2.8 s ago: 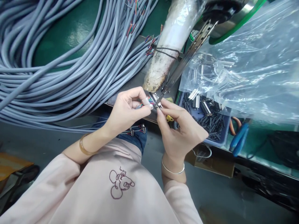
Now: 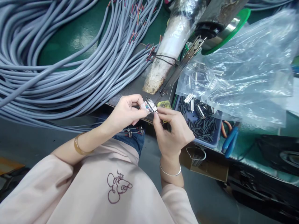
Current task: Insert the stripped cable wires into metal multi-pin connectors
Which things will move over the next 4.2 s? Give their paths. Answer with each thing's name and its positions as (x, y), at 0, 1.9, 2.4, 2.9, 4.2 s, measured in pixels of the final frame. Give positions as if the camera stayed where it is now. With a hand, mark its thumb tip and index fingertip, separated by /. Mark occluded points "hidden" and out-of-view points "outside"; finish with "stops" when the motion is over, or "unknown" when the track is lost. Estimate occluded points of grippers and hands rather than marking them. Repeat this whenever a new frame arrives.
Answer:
gray cable with stripped colored wires: (144, 108) (136, 133) (133, 131) stops
metal multi-pin connector: (151, 106) (142, 138) (140, 132) stops
gray cable with stripped colored wires: hidden hidden (127, 67) (132, 133) (142, 116)
left hand: (148, 115)/(142, 111) (132, 144)/(134, 147) (122, 85)/(126, 88) (141, 145)/(139, 140) (149, 121)/(144, 121)

